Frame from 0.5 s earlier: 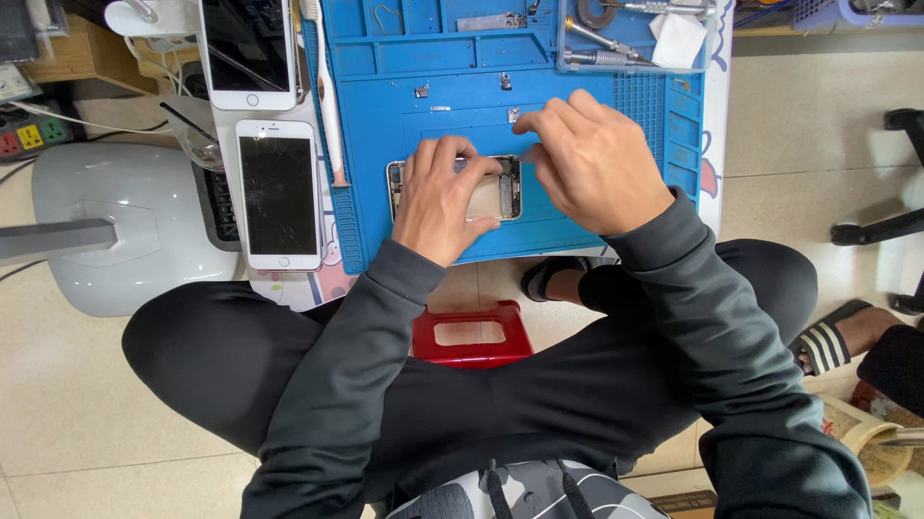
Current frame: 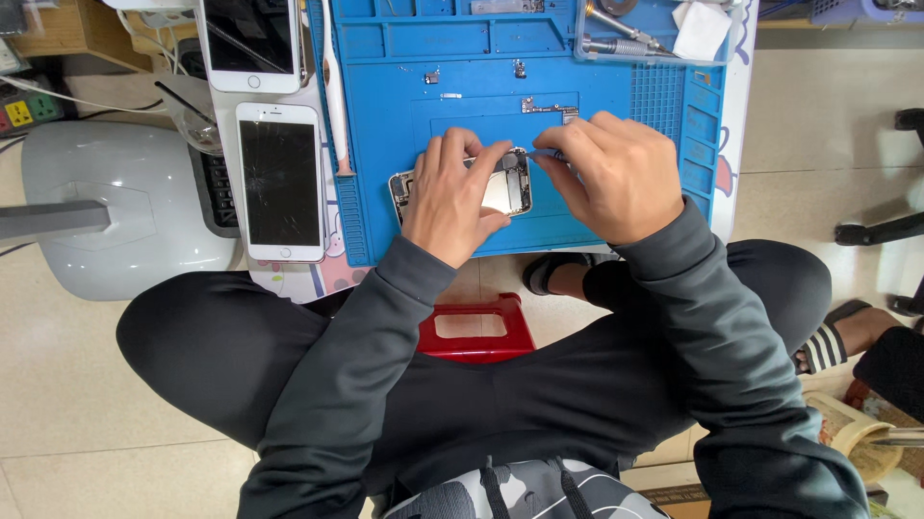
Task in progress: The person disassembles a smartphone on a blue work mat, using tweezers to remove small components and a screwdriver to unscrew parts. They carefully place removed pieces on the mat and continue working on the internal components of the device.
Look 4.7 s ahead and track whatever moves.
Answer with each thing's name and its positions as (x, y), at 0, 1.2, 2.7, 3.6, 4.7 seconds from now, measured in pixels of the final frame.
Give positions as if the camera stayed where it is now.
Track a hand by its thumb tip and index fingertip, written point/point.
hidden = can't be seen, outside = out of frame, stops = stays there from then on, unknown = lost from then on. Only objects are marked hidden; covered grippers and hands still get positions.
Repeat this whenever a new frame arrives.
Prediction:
small precision screwdriver: (554, 154) (550, 152) (539, 141) (575, 152) (576, 145)
left hand: (502, 223)/(504, 152) (505, 227)/(499, 154) (510, 224)/(508, 170) (503, 217)/(516, 173) (504, 219)/(519, 174)
right hand: (546, 156)/(543, 146) (549, 157)/(540, 150) (525, 138)/(525, 126) (567, 160)/(572, 142) (549, 137)/(558, 129)

